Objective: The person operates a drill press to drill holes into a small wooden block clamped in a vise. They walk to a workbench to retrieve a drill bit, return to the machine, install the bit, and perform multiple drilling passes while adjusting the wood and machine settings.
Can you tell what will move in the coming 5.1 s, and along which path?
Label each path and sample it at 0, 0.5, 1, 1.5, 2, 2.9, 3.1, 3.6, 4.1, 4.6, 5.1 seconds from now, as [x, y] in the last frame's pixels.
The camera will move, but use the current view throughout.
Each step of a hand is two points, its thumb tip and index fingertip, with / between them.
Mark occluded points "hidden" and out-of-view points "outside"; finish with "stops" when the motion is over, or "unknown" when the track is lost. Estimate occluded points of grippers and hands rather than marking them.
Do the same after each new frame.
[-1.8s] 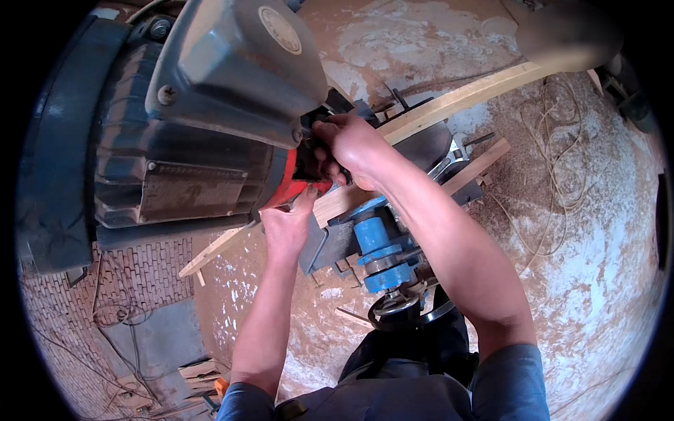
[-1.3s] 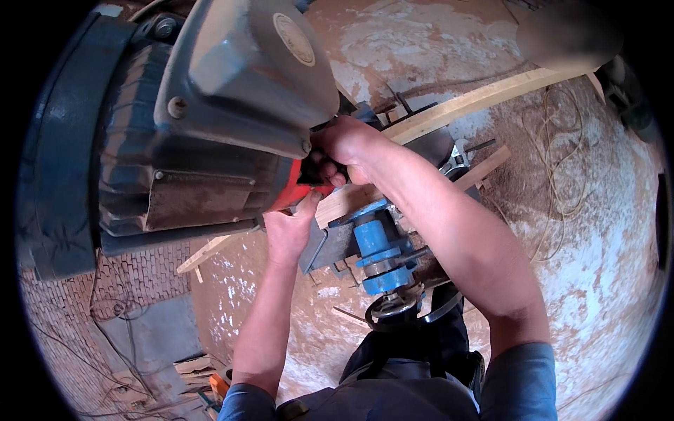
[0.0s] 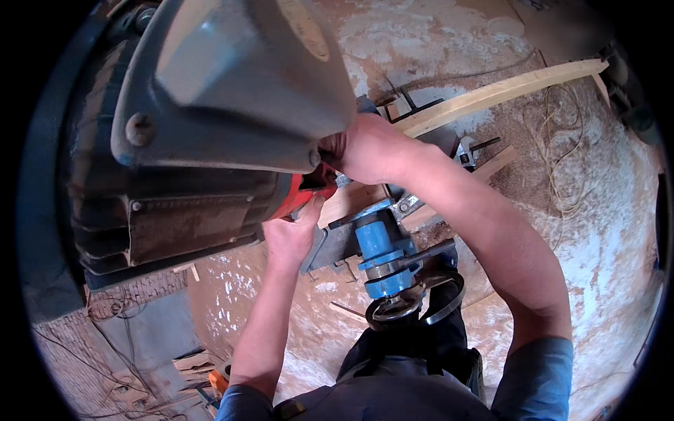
black T-handle chuck key: hidden [340, 176] [327, 175] [332, 179] [338, 184] [329, 183] [334, 189] [335, 141] [326, 181] [331, 182] [336, 184]
right hand: [330, 162]/[312, 148] [326, 148]/[328, 163] [316, 151]/[314, 158] [333, 159]/[320, 150] [328, 156]/[328, 174] [309, 156]/[327, 177] [309, 156]/[315, 162] [342, 149]/[330, 138] [316, 152]/[312, 168] [318, 159]/[317, 158] [330, 156]/[327, 171]

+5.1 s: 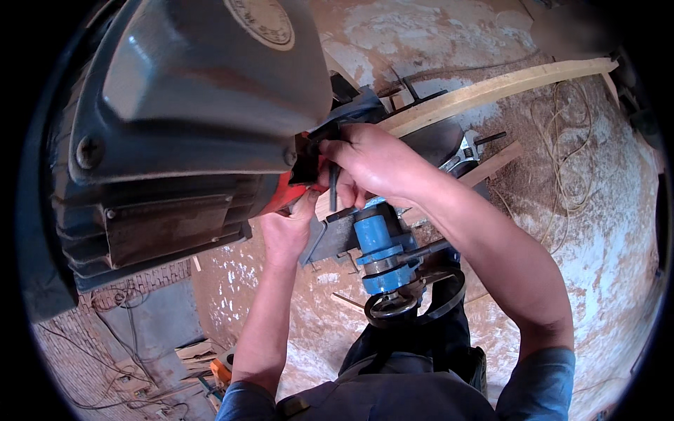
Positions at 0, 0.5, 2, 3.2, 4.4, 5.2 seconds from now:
black T-handle chuck key: [333, 177] [323, 180] [329, 182] hidden [436, 202] [408, 180]
left hand: [315, 189]/[301, 170] [317, 189]/[299, 167] [317, 190]/[307, 173] [318, 190]/[304, 173] [320, 178]/[316, 163] [320, 177]/[317, 163]
right hand: [327, 148]/[324, 164] [316, 146]/[312, 166] [319, 142]/[319, 162] [332, 155]/[322, 143] [439, 184]/[431, 193] [410, 160]/[408, 170]

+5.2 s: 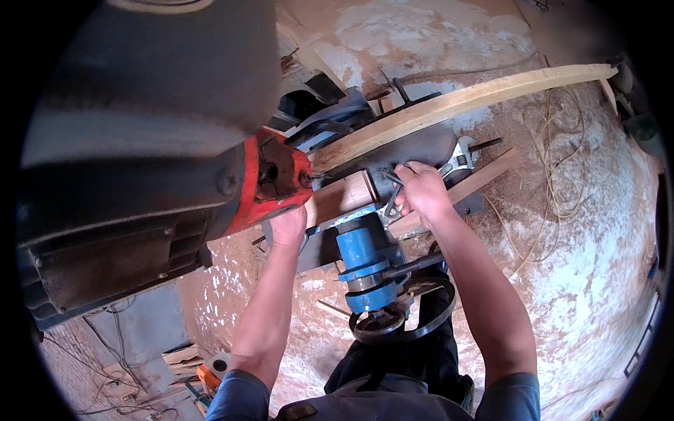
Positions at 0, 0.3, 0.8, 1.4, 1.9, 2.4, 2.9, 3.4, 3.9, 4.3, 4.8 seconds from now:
steel drill bit: [320, 177] [324, 176] [326, 177] [364, 161] [465, 277] [542, 284] [600, 352] [615, 377] hidden hidden hidden
left hand: [302, 185]/[298, 170] [304, 181]/[302, 170] [314, 178]/[314, 167] [324, 153]/[340, 154] [445, 247]/[467, 251] [560, 265]/[554, 261] [569, 278]/[564, 272] [620, 375]/[617, 374] unknown
right hand: [399, 167]/[396, 178] [398, 169]/[403, 168] [429, 185]/[434, 176] [479, 246]/[478, 241] [500, 364]/[494, 360] [495, 399]/[491, 394] outside outside unknown

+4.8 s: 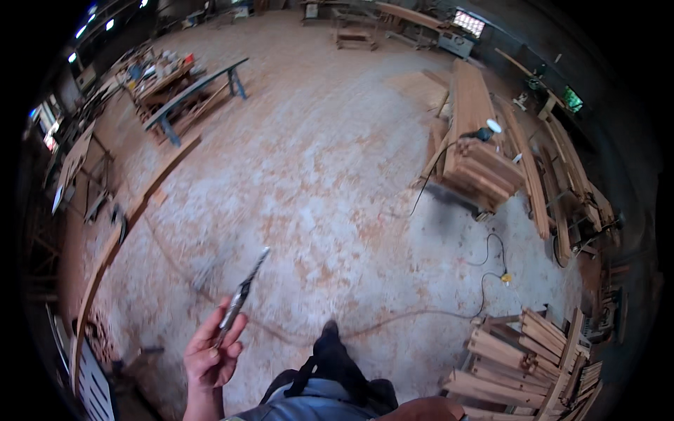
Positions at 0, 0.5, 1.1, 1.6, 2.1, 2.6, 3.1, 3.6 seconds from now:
steel drill bit: [241, 295] [276, 103] [321, 52] [363, 41] [397, 35] [411, 32] [448, 41] [431, 53]
cigarette: hidden hidden hidden hidden hidden [446, 49] [471, 57] [495, 73]
left hand: [217, 351]/[217, 307] [250, 121]/[260, 109] [320, 59]/[324, 58] [361, 40]/[363, 45] [393, 34]/[393, 36] [409, 33]/[410, 35] [444, 40]/[445, 41] [428, 51]/[428, 51]
right hand: outside [393, 44]/[324, 34] [401, 60]/[398, 60] [419, 126]/[420, 127] [415, 108]/[416, 110] [443, 49]/[444, 49] [469, 57]/[469, 57] [493, 72]/[493, 72]

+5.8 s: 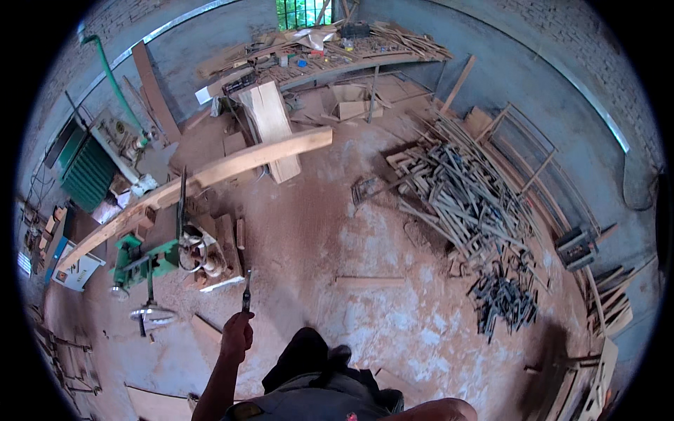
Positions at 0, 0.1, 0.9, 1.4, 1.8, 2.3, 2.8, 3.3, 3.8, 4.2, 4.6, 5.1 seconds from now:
steel drill bit: [246, 296] [251, 277] [292, 107] [314, 104] [315, 83] [320, 76] [319, 76] [320, 75] hidden hidden hidden hidden
left hand: [244, 315]/[252, 317] [246, 295]/[254, 298] [297, 107]/[301, 109] [320, 102]/[323, 105] [323, 81]/[324, 83] [324, 75]/[325, 78] [324, 76]/[322, 78] [346, 119]/[343, 124] [369, 105]/[364, 106] [380, 125]/[375, 130] [419, 204]/[419, 210] [439, 290]/[432, 286]
right hand: outside [452, 370]/[361, 372] [427, 126]/[412, 131] [435, 106]/[430, 109] [417, 105]/[410, 109] [409, 102]/[403, 104] [406, 102]/[406, 107] [403, 110]/[403, 118] [404, 129]/[403, 136] [404, 137]/[402, 144] [399, 158]/[398, 164] [363, 248]/[360, 250]

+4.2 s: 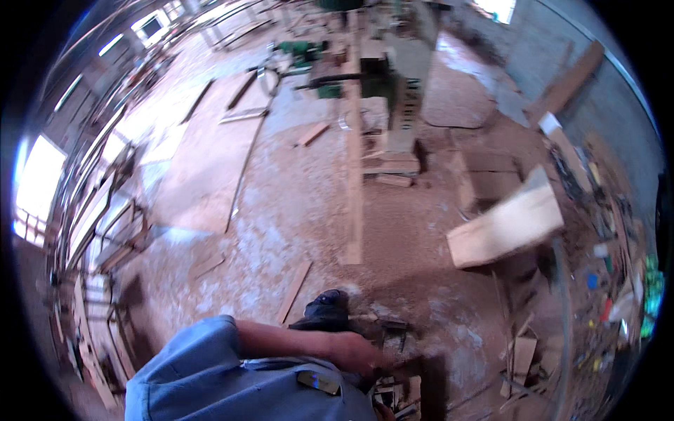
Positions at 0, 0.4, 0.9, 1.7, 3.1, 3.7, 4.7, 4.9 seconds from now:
left hand: [371, 373]/[379, 363] [240, 338]/[246, 339] [180, 295]/[192, 297] [150, 189]/[158, 192] [133, 105]/[136, 109] [131, 96]/[133, 99] unknown
right hand: [376, 404]/[376, 398] [337, 375]/[341, 372] [243, 260]/[253, 263] [200, 149]/[208, 154] [155, 88]/[158, 91] [151, 81]/[153, 84] [130, 87]/[131, 89] [125, 90]/[125, 92]

